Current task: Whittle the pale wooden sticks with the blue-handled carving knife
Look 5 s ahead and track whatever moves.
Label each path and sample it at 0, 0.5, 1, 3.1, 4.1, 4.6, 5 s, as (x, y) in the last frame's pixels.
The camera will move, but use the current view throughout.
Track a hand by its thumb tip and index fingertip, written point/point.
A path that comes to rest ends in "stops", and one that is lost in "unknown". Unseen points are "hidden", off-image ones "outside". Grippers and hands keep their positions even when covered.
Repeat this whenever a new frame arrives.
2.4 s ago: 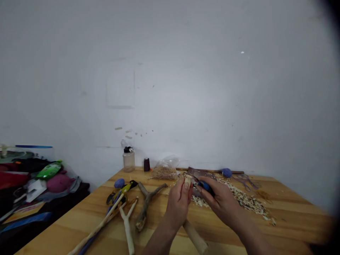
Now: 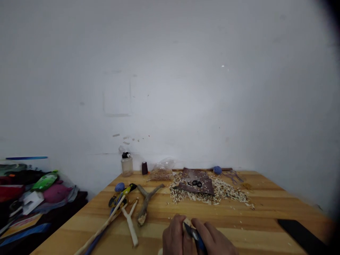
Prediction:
pale carved Y-shaped wooden stick: hidden (187, 215) hidden hidden (180, 228) (178, 224) (179, 227)
blue-handled carving knife: hidden (202, 226) (212, 227) (200, 194) (211, 201) (197, 197) (199, 203)

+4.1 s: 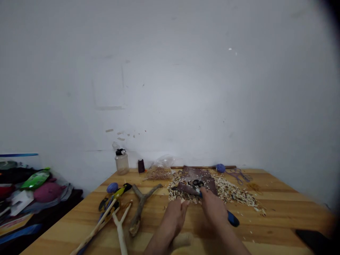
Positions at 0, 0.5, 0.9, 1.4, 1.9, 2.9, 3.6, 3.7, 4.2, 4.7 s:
pale carved Y-shaped wooden stick: (178, 242) (176, 239) (177, 243) (178, 244) (180, 247) (176, 244) (177, 247) (177, 248) (181, 252) (175, 248)
blue-handled carving knife: (215, 205) (199, 202) (201, 209) (202, 209) (204, 211) (196, 206) (204, 210) (204, 210) (213, 208) (196, 210)
left hand: (189, 200)/(186, 211) (185, 199)/(187, 205) (188, 196)/(187, 207) (188, 204)/(188, 207) (191, 201)/(191, 204) (188, 206)/(184, 208) (194, 203)/(187, 208) (193, 200)/(187, 208) (191, 202)/(187, 210) (188, 210)/(183, 209)
right hand: (205, 197)/(199, 195) (196, 199)/(191, 196) (195, 206)/(189, 201) (197, 206)/(191, 202) (195, 205)/(191, 204) (193, 203)/(189, 203) (196, 205)/(190, 203) (196, 205)/(190, 203) (203, 199)/(199, 197) (192, 207)/(189, 207)

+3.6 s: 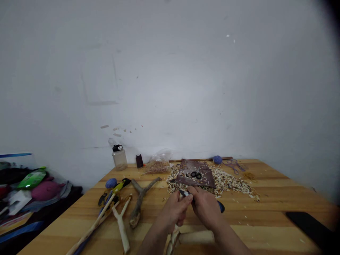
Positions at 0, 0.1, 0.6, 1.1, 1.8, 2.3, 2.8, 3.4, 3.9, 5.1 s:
pale carved Y-shaped wooden stick: (176, 236) (176, 236) (180, 240) (173, 237) (173, 239) (180, 243) (174, 219) (180, 197) (172, 214) (166, 221)
blue-handled carving knife: (202, 200) (202, 200) (210, 198) (194, 200) (199, 202) (203, 188) (196, 186) (198, 172) (199, 181) (197, 186)
left hand: (192, 194)/(185, 200) (191, 192)/(185, 199) (188, 193)/(185, 201) (186, 201)/(181, 201) (187, 196)/(184, 204) (199, 207)/(193, 213) (180, 182)/(181, 189) (187, 166)/(187, 172) (185, 177)/(182, 185) (180, 192)/(183, 198)
right hand: (193, 196)/(188, 195) (194, 196)/(188, 194) (201, 190)/(197, 188) (190, 198)/(187, 198) (191, 199)/(186, 198) (202, 186)/(201, 186) (187, 185)/(186, 188) (197, 172)/(191, 169) (195, 180)/(186, 175) (184, 177)/(183, 183)

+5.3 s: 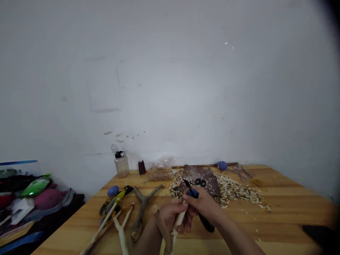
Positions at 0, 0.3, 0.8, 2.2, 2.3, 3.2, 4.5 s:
pale carved Y-shaped wooden stick: (172, 237) (176, 194) (164, 207) (172, 247) (171, 248) (163, 213) (180, 245)
blue-handled carving knife: (199, 204) (211, 197) (201, 204) (208, 209) (208, 209) (209, 210) (207, 198)
left hand: (188, 203)/(191, 213) (150, 184)/(149, 186) (186, 197)/(187, 196) (192, 202)/(191, 208) (193, 204)/(192, 206) (193, 203)/(193, 204) (192, 196)/(190, 203)
right hand: (183, 195)/(186, 203) (198, 180)/(202, 188) (191, 186)/(194, 196) (202, 207)/(199, 205) (201, 206)/(198, 205) (201, 204)/(197, 204) (206, 197)/(201, 194)

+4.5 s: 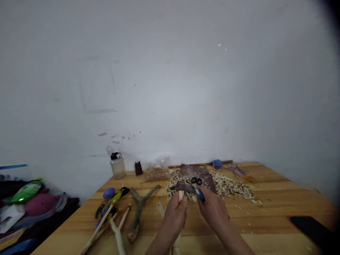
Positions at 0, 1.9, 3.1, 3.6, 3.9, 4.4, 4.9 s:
pale carved Y-shaped wooden stick: (176, 243) (162, 210) (169, 206) (167, 205) (166, 204) (167, 207) (183, 197)
blue-handled carving knife: (202, 196) (207, 204) (206, 205) (206, 205) (205, 206) (205, 205) (204, 196)
left hand: (187, 195)/(186, 201) (186, 196)/(188, 206) (190, 202)/(191, 204) (192, 200)/(191, 202) (190, 199)/(190, 202) (189, 199)/(189, 201) (187, 197)/(188, 199)
right hand: (201, 195)/(196, 193) (202, 197)/(197, 196) (201, 201)/(196, 201) (199, 201)/(195, 201) (198, 201)/(195, 202) (199, 200)/(194, 198) (203, 195)/(200, 194)

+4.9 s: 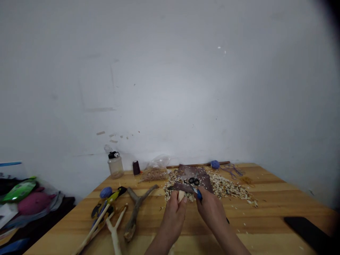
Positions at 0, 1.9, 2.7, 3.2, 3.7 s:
pale carved Y-shaped wooden stick: (181, 197) (180, 196) (191, 222) (179, 234) hidden
blue-handled carving knife: (201, 196) (204, 206) (210, 204) (201, 202) (203, 205)
left hand: (185, 197)/(185, 199) (189, 199)/(188, 199) (192, 202)/(191, 207) (188, 196)/(186, 206) unknown
right hand: (200, 196)/(197, 195) (197, 200)/(192, 199) (204, 197)/(199, 195) (197, 199)/(191, 196) (197, 202)/(193, 201)

